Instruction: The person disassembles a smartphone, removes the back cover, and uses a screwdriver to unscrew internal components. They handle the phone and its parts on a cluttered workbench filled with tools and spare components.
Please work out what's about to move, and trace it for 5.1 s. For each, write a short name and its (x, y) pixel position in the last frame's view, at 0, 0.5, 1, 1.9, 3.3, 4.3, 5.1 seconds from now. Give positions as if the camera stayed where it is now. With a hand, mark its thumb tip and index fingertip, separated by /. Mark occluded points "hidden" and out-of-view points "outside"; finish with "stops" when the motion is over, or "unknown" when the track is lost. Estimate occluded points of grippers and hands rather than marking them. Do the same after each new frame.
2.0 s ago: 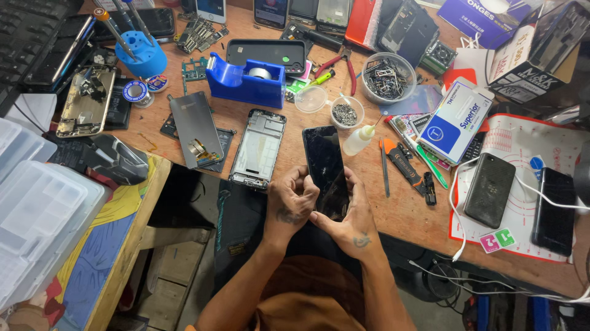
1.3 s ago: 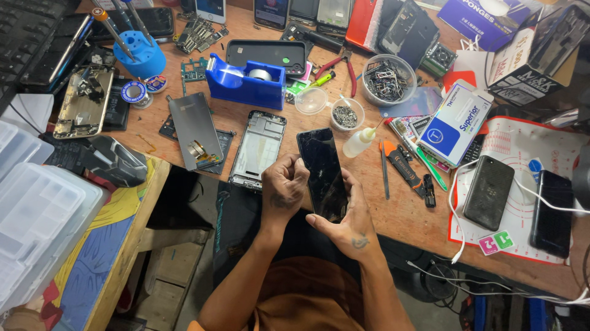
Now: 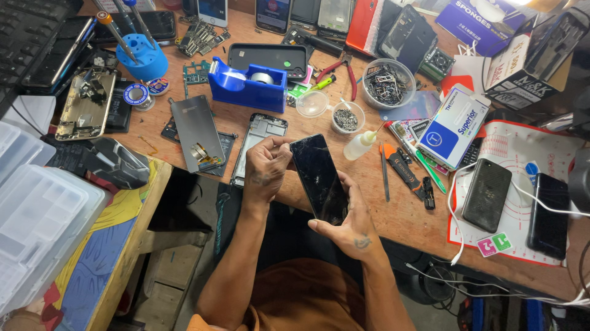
smartphone with cracked black screen: (320, 179) (324, 169) (325, 164) (333, 164) (324, 171) (329, 174) (329, 177)
dark gray phone back cover: hidden hidden (317, 164) (314, 167) (291, 161) stops
pink and green wipe packet: hidden hidden hidden hidden (330, 178) (327, 192) (194, 254)
left hand: (291, 144)/(297, 143) (312, 195)/(318, 173) (321, 220)/(320, 181) (310, 214)/(306, 177) (324, 179)/(318, 155) (311, 180)/(312, 182) (186, 245)/(189, 234)
right hand: (310, 225)/(335, 172) (313, 208)/(333, 166) (320, 202)/(329, 171) (342, 191)/(325, 175) (348, 188)/(336, 175) stops

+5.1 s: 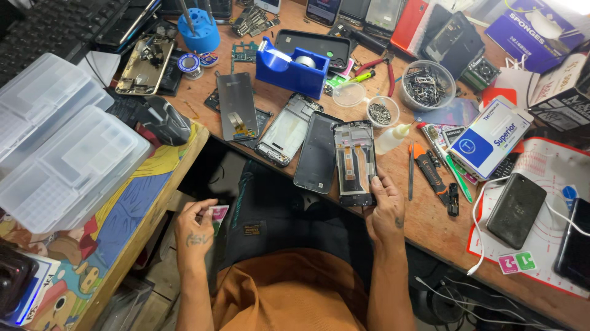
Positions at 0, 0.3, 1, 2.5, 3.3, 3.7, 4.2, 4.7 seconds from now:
smartphone with cracked black screen: (356, 164) (358, 167) (372, 166) (375, 161) (369, 166) (368, 173) (369, 173) (365, 160)
left hand: (210, 208)/(215, 198) (262, 196)/(265, 189) (360, 179)/(345, 157) (355, 145)/(353, 151) (331, 160)/(337, 159) (344, 162)/(335, 164) (342, 181)/(351, 177) (341, 200)/(337, 208)
right hand: (375, 178)/(366, 163) (375, 183)/(367, 169) (371, 190)/(374, 167) (374, 179)/(383, 169) (374, 180)/(379, 166) (375, 184)/(379, 168) (378, 186)/(387, 164) (375, 170)/(385, 154)

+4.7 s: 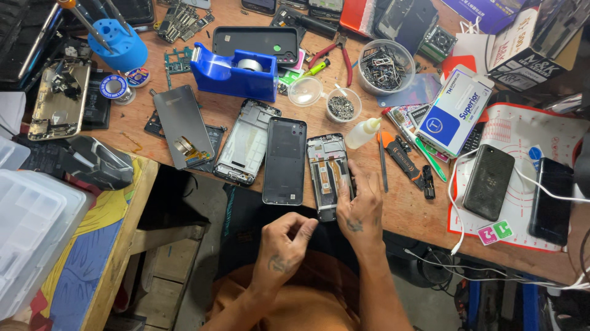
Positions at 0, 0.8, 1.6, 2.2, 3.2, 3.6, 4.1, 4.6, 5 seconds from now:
small translucent squeeze bottle: (362, 133) (362, 133) (364, 132) (377, 133) stops
precision screwdriver with red cap: hidden hidden hidden hidden hidden hidden hidden (452, 146) (383, 198)
left hand: (314, 219)/(311, 226) (273, 196)/(277, 212) (324, 221)/(320, 217) (309, 205)/(311, 199) (320, 216)/(314, 218) (336, 216)/(337, 205) (331, 216)/(333, 211) (331, 212)/(331, 208) (341, 211)/(339, 195)
right hand: (344, 179)/(351, 161) (344, 178)/(349, 164) (345, 144)/(373, 116) (373, 163)/(381, 157) (415, 176)/(419, 165) (428, 164)/(430, 153) (394, 130)/(401, 127) (434, 140)/(447, 142) (375, 196)/(413, 183)

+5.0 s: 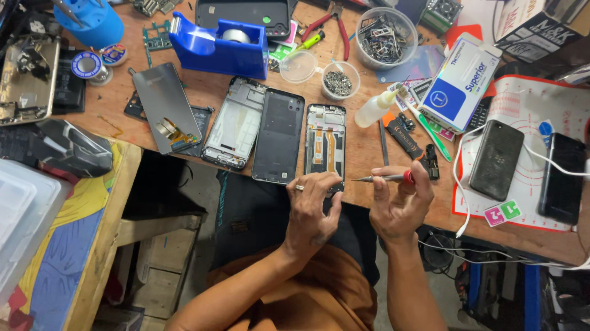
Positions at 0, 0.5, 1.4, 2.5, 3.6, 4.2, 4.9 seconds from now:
precision screwdriver with red cap: (385, 178) (370, 183) (362, 177) (361, 177) (370, 174) (390, 171) (387, 177)
left hand: (340, 194)/(337, 177) (341, 196)/(338, 173) (342, 196)/(340, 175) (342, 195)/(340, 174) (343, 195)/(341, 173) (347, 189)/(345, 181) (348, 178)/(345, 177)
right hand: (376, 177)/(418, 161) (359, 183)/(391, 170) (351, 187)/(371, 165) (358, 177)/(372, 159) (362, 177)/(388, 157) (386, 174)/(424, 152) (387, 179)/(424, 160)

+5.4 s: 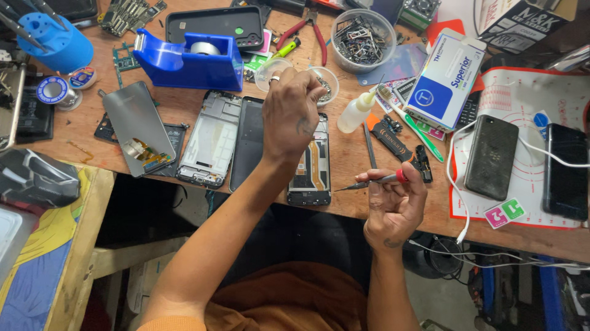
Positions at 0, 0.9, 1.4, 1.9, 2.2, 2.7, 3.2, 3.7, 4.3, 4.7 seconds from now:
precision screwdriver with red cap: (373, 182) (359, 189) (348, 188) (343, 190) (345, 190) (345, 186) (344, 191) (345, 189) (346, 189) (354, 187)
left hand: (322, 87)/(317, 89) (324, 208)/(323, 177) (319, 204)/(321, 177) (315, 202)/(320, 179) (315, 205)/(320, 179) (321, 204)/(321, 182) stops
right hand: (372, 185)/(407, 163) (355, 196)/(387, 173) (343, 194)/(367, 174) (337, 198)/(350, 178) (337, 192)/(357, 176) (350, 192)/(360, 173) (339, 193)/(358, 178) (346, 194)/(360, 177) (342, 195)/(362, 177) (354, 191)/(380, 172)

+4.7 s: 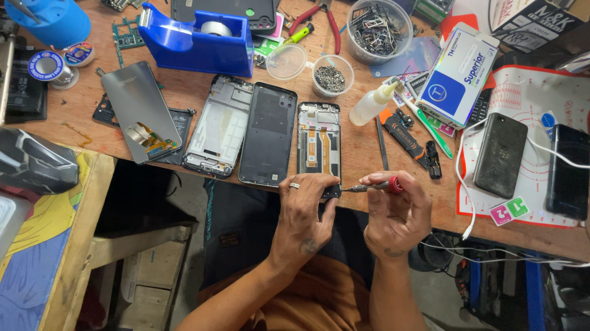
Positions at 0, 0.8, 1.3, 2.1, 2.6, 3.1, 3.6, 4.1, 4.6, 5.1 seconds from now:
precision screwdriver with red cap: (372, 187) (371, 188) (368, 189) (377, 188) (378, 189) (379, 190) (385, 189) (386, 189) (390, 189) (393, 189)
left hand: (336, 202)/(338, 181) (336, 203)/(337, 186) (338, 204)/(338, 186) (341, 199)/(338, 192) (333, 199)/(332, 198) (330, 202)/(332, 196) (336, 199)/(333, 195) (324, 197)/(333, 185) (325, 194)/(334, 192) (336, 92)/(332, 93)
right hand: (371, 191)/(402, 173) (369, 194)/(398, 175) (366, 193)/(393, 176) (376, 194)/(408, 176) (376, 193)/(408, 176) (376, 194)/(407, 178) (386, 193)/(424, 178) (390, 190)/(427, 176) (393, 191)/(431, 175) (396, 191)/(434, 176)

